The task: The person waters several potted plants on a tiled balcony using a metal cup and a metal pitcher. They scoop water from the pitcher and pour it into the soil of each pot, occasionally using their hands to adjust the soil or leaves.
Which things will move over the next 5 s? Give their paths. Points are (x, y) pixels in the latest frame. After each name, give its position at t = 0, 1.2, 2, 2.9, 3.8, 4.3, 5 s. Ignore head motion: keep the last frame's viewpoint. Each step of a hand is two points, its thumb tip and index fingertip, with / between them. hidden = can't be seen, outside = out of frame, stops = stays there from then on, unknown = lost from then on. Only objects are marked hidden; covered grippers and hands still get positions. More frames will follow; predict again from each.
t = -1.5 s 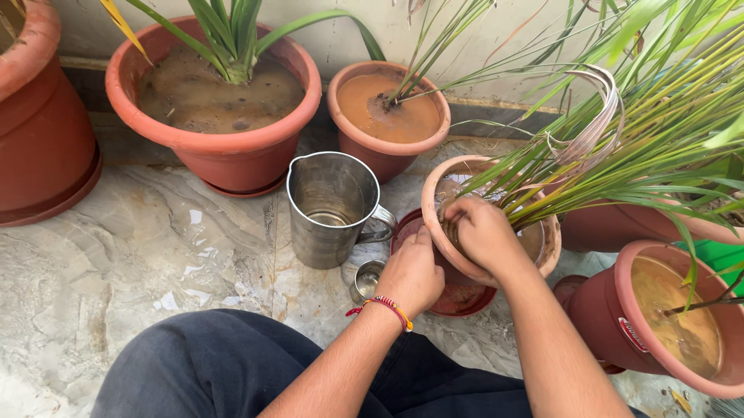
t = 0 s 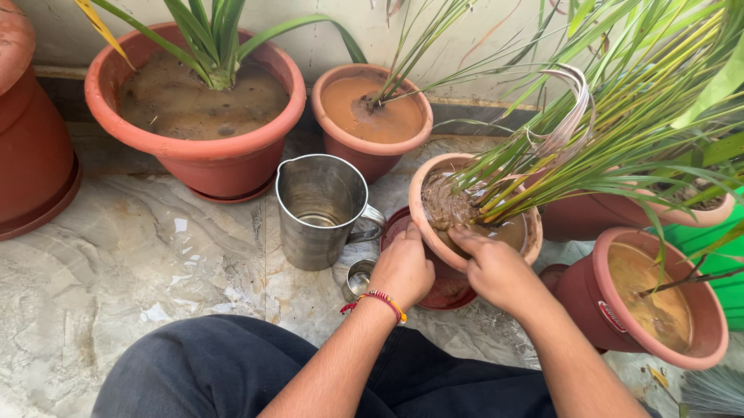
left hand: (423, 261)/(411, 225) (432, 253)/(423, 237) (425, 266)/(429, 218) stops
right hand: (476, 258)/(452, 229) (454, 249)/(455, 236) (444, 247)/(442, 231) (473, 246)/(461, 233) (523, 246)/(507, 233) (505, 259)/(499, 253) (476, 250)/(472, 244)

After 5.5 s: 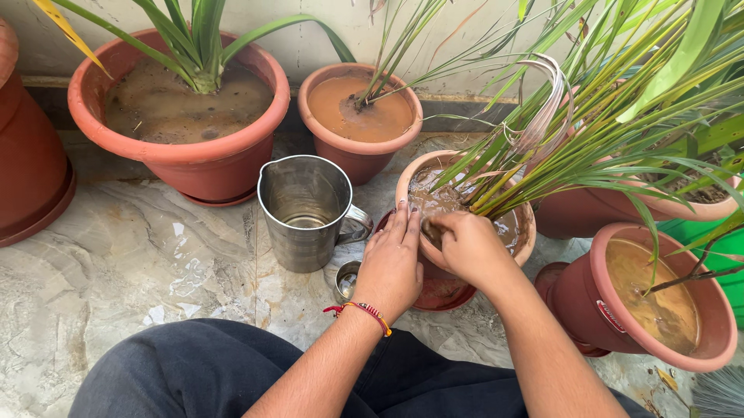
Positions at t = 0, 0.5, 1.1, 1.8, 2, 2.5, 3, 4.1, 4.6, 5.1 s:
left hand: (412, 264)/(411, 212) (411, 262)/(411, 212) (410, 261)/(409, 211) (408, 257)/(410, 210) (408, 256)/(412, 211) (420, 260)/(418, 218) (464, 252)/(446, 219) (460, 226)/(448, 200) (469, 243)/(448, 203) (465, 244)/(447, 212)
right hand: (439, 232)/(435, 226) (452, 222)/(435, 207) (430, 232)/(427, 205) (428, 222)/(426, 204) (432, 232)/(430, 220) (475, 244)/(463, 224) (489, 254)/(487, 241) (510, 238)/(500, 226) (487, 246)/(486, 246) (506, 254)/(490, 234)

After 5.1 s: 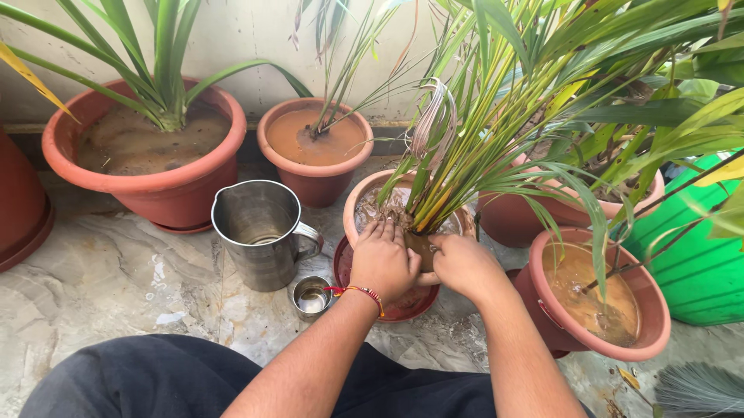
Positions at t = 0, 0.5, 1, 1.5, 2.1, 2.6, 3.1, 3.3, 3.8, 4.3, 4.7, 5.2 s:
left hand: (409, 251)/(393, 224) (407, 242)/(392, 207) (391, 231)/(392, 210) (388, 231)/(394, 222) (408, 239)/(396, 210) (402, 241)/(400, 224) (397, 249)/(398, 231) (391, 250)/(388, 240) (403, 231)/(405, 218) (402, 255)/(398, 223) (401, 250)/(400, 216) (399, 225)/(396, 196)
right hand: (443, 257)/(432, 241) (430, 272)/(415, 255) (412, 267)/(402, 254) (438, 263)/(419, 259) (447, 245)/(447, 231) (445, 256)/(434, 249) (438, 256)/(436, 234) (422, 266)/(429, 241) (422, 237)/(422, 230) (433, 271)/(436, 256) (454, 249)/(441, 235) (449, 216)/(436, 201)

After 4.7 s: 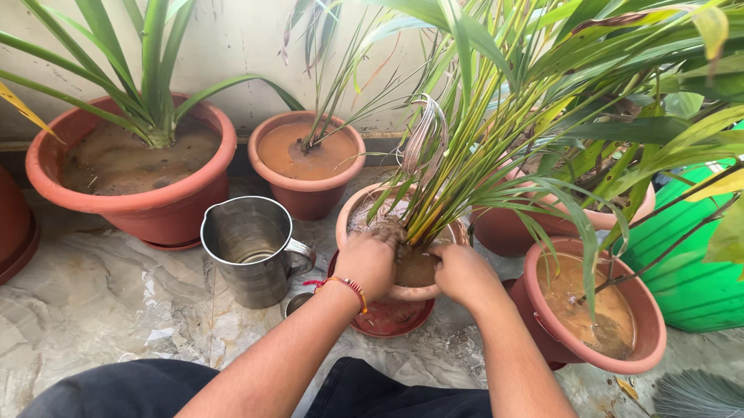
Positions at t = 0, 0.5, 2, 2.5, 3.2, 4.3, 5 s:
left hand: (392, 268)/(390, 233) (390, 243)/(386, 213) (399, 244)/(398, 236) (388, 259)/(393, 231) (390, 267)/(391, 229) (389, 270)/(393, 237) (393, 269)/(386, 234)
right hand: (445, 266)/(432, 251) (440, 232)/(427, 217) (416, 250)/(418, 249) (439, 262)/(426, 247) (425, 276)/(408, 244) (416, 251)/(416, 236) (428, 263)/(419, 248)

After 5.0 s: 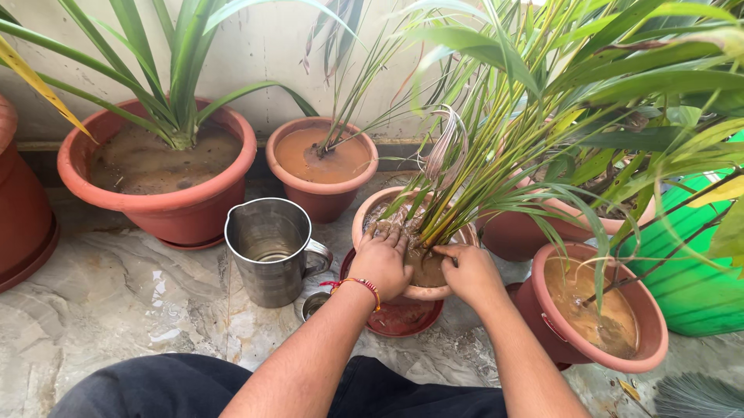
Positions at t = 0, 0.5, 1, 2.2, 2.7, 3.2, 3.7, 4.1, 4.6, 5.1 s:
left hand: (408, 267)/(401, 232) (414, 268)/(401, 233) (410, 272)/(400, 239) (358, 230)/(363, 217) (376, 241)/(381, 216) (372, 225)/(373, 217) (328, 209)/(333, 201) (303, 202)/(305, 201) (355, 219)/(373, 232) (375, 236)/(386, 247)
right hand: (443, 261)/(434, 247) (430, 278)/(434, 278) (432, 275)/(426, 267) (384, 237)/(384, 226) (394, 228)/(394, 222) (408, 227)/(407, 223) (414, 257)/(415, 255) (419, 261)/(418, 260) (385, 239)/(380, 234) (458, 249)/(458, 245)

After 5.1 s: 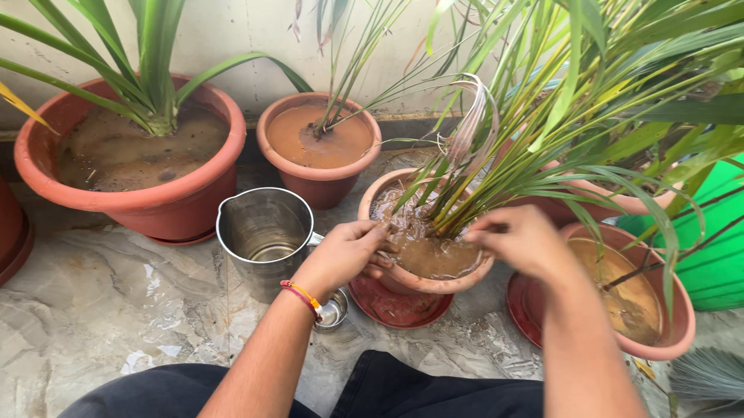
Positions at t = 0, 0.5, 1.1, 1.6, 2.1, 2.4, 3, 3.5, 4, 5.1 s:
left hand: (384, 228)/(395, 239) (397, 236)/(399, 223) (425, 272)/(411, 244) (418, 264)/(410, 243) (391, 246)/(393, 225) (379, 234)/(387, 218) (375, 233)/(385, 222) (375, 231)/(386, 221) (413, 257)/(414, 233) (408, 263)/(412, 251)
right hand: (474, 238)/(473, 233) (513, 232)/(513, 230) (446, 261)/(457, 267) (432, 269)/(426, 249) (404, 257)/(400, 222) (394, 237)/(389, 213) (392, 246)/(392, 221) (394, 235)/(394, 217) (483, 246)/(464, 235) (453, 272)/(444, 260)

